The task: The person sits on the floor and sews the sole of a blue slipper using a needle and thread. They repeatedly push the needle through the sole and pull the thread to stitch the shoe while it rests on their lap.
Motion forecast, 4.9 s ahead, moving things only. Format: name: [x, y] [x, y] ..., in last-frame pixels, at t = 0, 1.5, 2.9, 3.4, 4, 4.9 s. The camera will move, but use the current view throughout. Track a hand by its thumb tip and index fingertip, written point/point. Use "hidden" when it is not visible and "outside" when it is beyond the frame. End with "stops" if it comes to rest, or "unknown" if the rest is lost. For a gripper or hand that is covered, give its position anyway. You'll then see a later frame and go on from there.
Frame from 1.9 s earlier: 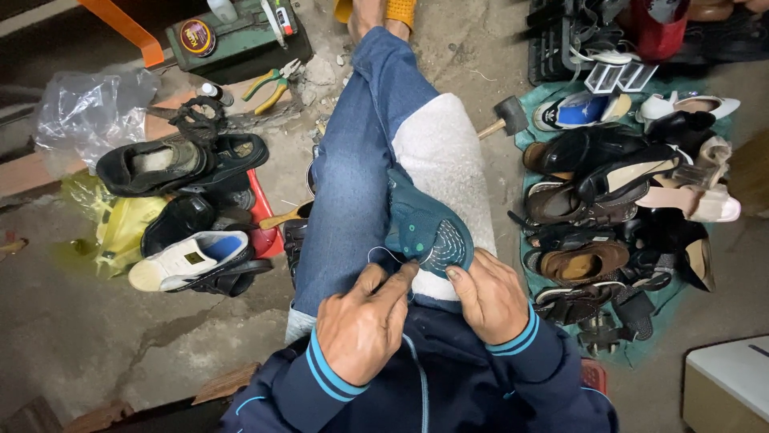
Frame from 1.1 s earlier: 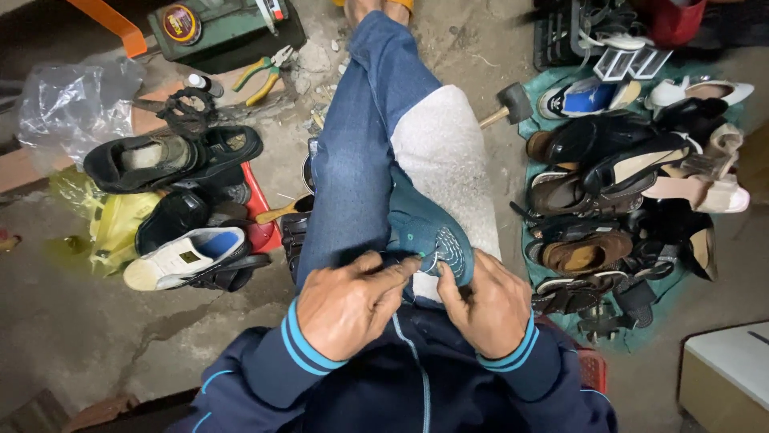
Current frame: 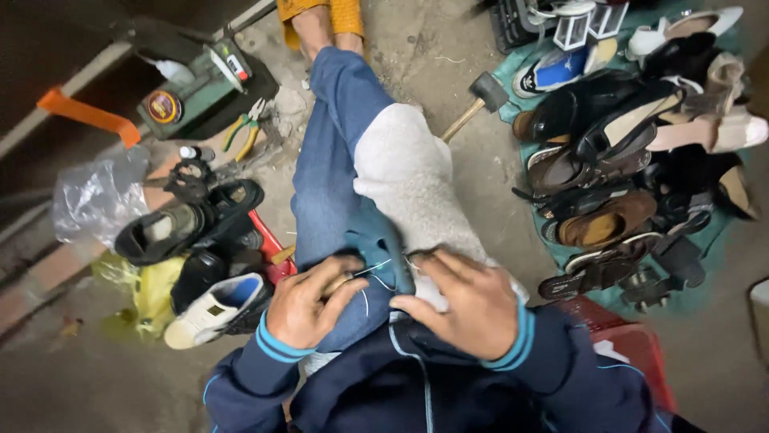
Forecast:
blue slipper: [382, 249] [378, 251] [337, 270] [330, 272] [342, 262] [342, 266]
sewing awl with wooden handle: [351, 273] [349, 283] [346, 337] [357, 306] [359, 298] [292, 346]
white thread: [376, 269] [404, 266] [357, 296] [365, 286] [385, 274] [346, 300]
left hand: [362, 287]/[357, 268] [372, 280]/[349, 287] [366, 327]/[368, 325] [370, 299]/[367, 292] [385, 287]/[385, 289] [320, 342]/[331, 344]
right hand: [393, 297]/[416, 258] [417, 277]/[408, 262] [395, 304]/[375, 251] [383, 298]/[366, 246] [397, 293]/[385, 227] [545, 241]/[527, 292]

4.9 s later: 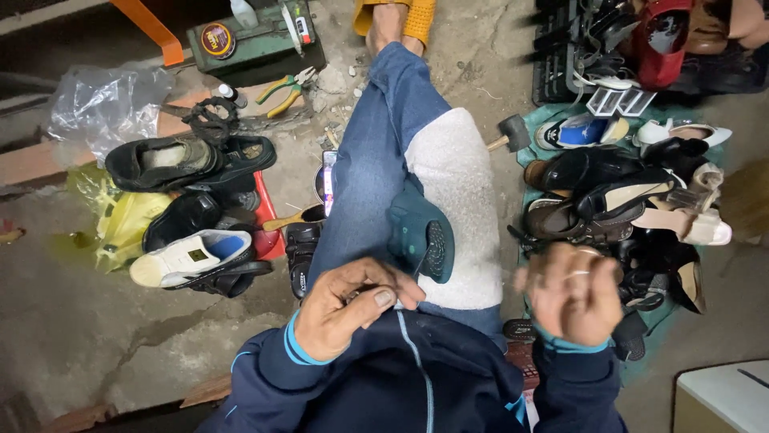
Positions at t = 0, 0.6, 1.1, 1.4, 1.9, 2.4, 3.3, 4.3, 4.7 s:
blue slipper: [422, 233] [445, 236] [468, 239] [463, 236] [461, 237] [457, 239] [460, 226] [410, 232] [410, 229]
sewing awl with wooden handle: [354, 295] [391, 291] [419, 284] [434, 280] [422, 282] [422, 280] [434, 248] [377, 237] [378, 234]
white thread: [421, 265] [448, 267] [456, 302] [456, 302] [456, 302] [456, 302] [456, 302] [456, 302] [455, 238]
left hand: [383, 298]/[391, 303] [425, 292]/[434, 298] [424, 312]/[431, 277] [432, 301]/[451, 272] [425, 296]/[443, 262] [426, 293]/[441, 259] [440, 254]/[461, 247] [391, 239]/[381, 242] [389, 236]/[385, 236]
right hand: [610, 261]/[580, 302] [462, 280]/[485, 289] [501, 273]/[508, 293] [489, 272]/[488, 282] [487, 271]/[493, 285] [462, 274]/[474, 273] [467, 253]/[474, 253] [553, 254]/[573, 241] [451, 247]/[447, 240]

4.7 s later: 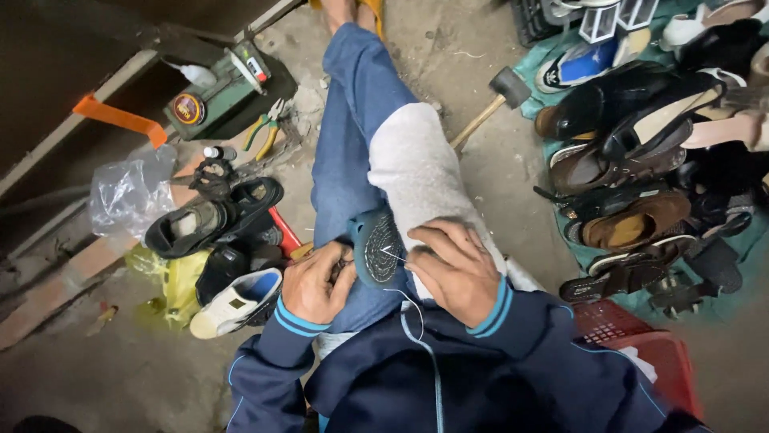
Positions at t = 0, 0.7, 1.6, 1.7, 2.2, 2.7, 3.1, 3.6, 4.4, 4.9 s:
blue slipper: [375, 247] [381, 251] [390, 249] [390, 249] [390, 249] [375, 253] [372, 253] [366, 260] stops
sewing awl with wooden handle: [342, 261] [357, 265] [308, 310] [319, 306] [329, 307] [355, 332] [359, 298] [358, 300] [356, 303] [333, 290]
white thread: [399, 257] [400, 258] [367, 282] [364, 287] [366, 286] [357, 291] [374, 280] [381, 279] [380, 288] [380, 282]
left hand: [354, 260]/[351, 261] [374, 266]/[359, 266] [342, 302]/[306, 325] [359, 301]/[319, 312] [365, 295]/[341, 271] [372, 310]/[360, 332] [377, 289]/[367, 298] [383, 290]/[385, 292] [382, 304]/[387, 305] [357, 287]/[364, 286]
right hand: [408, 262]/[404, 255] [405, 268]/[397, 251] [432, 263]/[417, 253] [440, 264]/[419, 265] [405, 297]/[410, 231] [391, 297]/[374, 232] [387, 295]/[376, 223] [413, 286]/[401, 244] [421, 250]/[412, 249] [502, 215]/[503, 204]

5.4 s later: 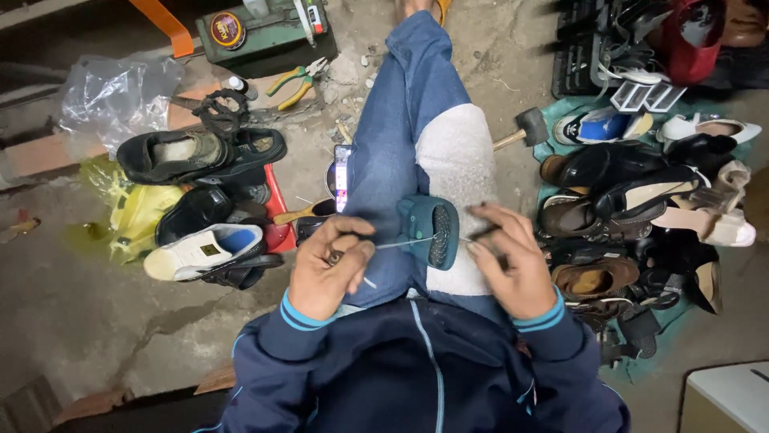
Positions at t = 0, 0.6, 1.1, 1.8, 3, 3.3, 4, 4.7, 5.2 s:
blue slipper: [430, 231] [439, 233] [445, 231] [439, 228] [483, 392] [519, 402] [651, 412] [595, 345] [596, 345]
sewing awl with wooden handle: [335, 256] [410, 265] [436, 276] [391, 247] [424, 350] [476, 346] [433, 255] [494, 311] [512, 305]
white thread: [402, 243] [436, 250] [446, 248] [431, 242] [469, 372] [515, 368] [509, 279] [577, 426] [577, 426]
left hand: [366, 248]/[369, 228] [425, 253]/[428, 246] [432, 265]/[443, 245] [421, 250]/[406, 220] [442, 351]/[472, 297] [493, 347]/[501, 287] [464, 262]/[463, 263] [497, 337]/[526, 300] [503, 325]/[534, 287]
right hand: [469, 244]/[472, 249] [472, 243]/[461, 234] [486, 245]/[482, 237] [445, 283]/[468, 235] [561, 380]/[556, 318] [476, 387]/[553, 386] [573, 409]/[674, 339] [520, 365]/[617, 296] [525, 358]/[617, 301]

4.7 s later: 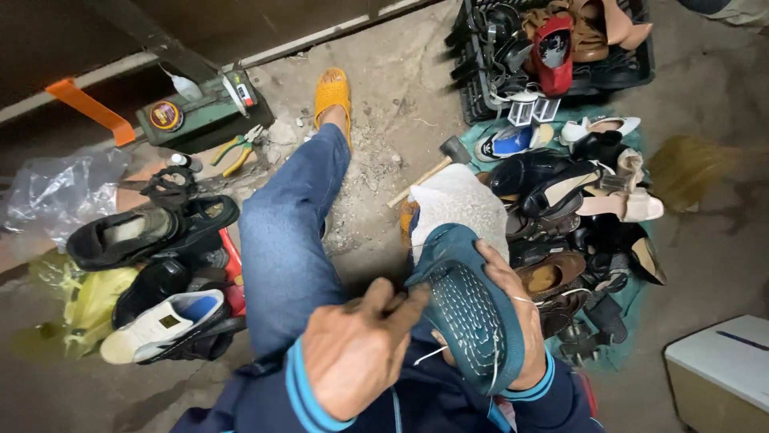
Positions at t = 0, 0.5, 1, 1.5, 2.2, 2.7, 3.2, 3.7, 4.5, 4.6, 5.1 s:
blue slipper: [469, 304] [475, 307] [478, 308] [482, 303] [481, 301] [495, 305] [410, 298] [370, 309] [345, 319] [354, 314] [364, 321]
sewing awl with wooden handle: [399, 301] [417, 295] [415, 296] [418, 283] hidden hidden [364, 304] [320, 299] hidden hidden hidden
white thread: [430, 355] [430, 355] [430, 355] [430, 355] [430, 355] [430, 355] [427, 311] [425, 283] [399, 335] [448, 255] [399, 266]
left hand: [405, 321]/[421, 286] [414, 313]/[430, 276] [412, 311]/[424, 279] [413, 298]/[423, 271] [420, 294]/[417, 281] [431, 299]/[441, 280] [371, 311]/[371, 262] [334, 302]/[336, 252] [333, 311]/[330, 256] [351, 309]/[338, 245] [362, 314]/[345, 259]
right hand: [436, 345]/[485, 266] [445, 341]/[491, 271] [454, 347]/[495, 263] [461, 341]/[494, 267] [461, 341]/[495, 264] [479, 330]/[472, 304] [413, 342]/[429, 278] [389, 329]/[385, 283] [421, 351]/[405, 333] [480, 289]/[483, 288] [414, 289]/[415, 278]

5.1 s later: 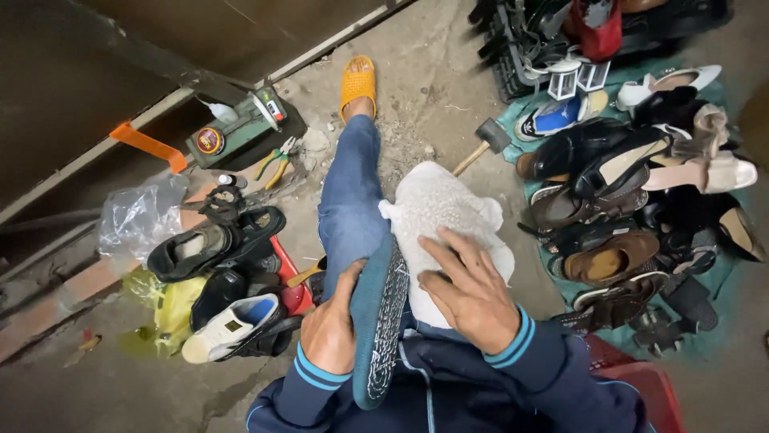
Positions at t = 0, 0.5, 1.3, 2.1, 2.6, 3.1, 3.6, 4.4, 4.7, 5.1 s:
blue slipper: [379, 320] [372, 319] [373, 307] [391, 303] [393, 291] [408, 272] [395, 274] [436, 267] [438, 265] [432, 263]
sewing awl with wooden handle: hidden hidden hidden [338, 301] [322, 333] [324, 317] [339, 304] [382, 305] stops
white thread: [405, 271] [401, 277] [398, 263] [417, 257] [351, 313] [359, 292] [360, 292] [422, 291] [427, 298] [415, 287]
left hand: [377, 313]/[359, 260] [374, 313]/[354, 261] [375, 301]/[351, 250] [365, 302]/[334, 284] [362, 332]/[320, 322] [352, 308]/[326, 311] [369, 297]/[353, 277] [412, 302]/[394, 281] stops
right hand: [426, 290]/[426, 278] [417, 306]/[417, 293] [417, 276]/[410, 266] [425, 278]/[418, 242] [368, 376]/[375, 336] [421, 317]/[425, 280] [405, 321]/[406, 292] [477, 300]/[478, 284] [448, 319]/[448, 308] [418, 305]/[418, 295]

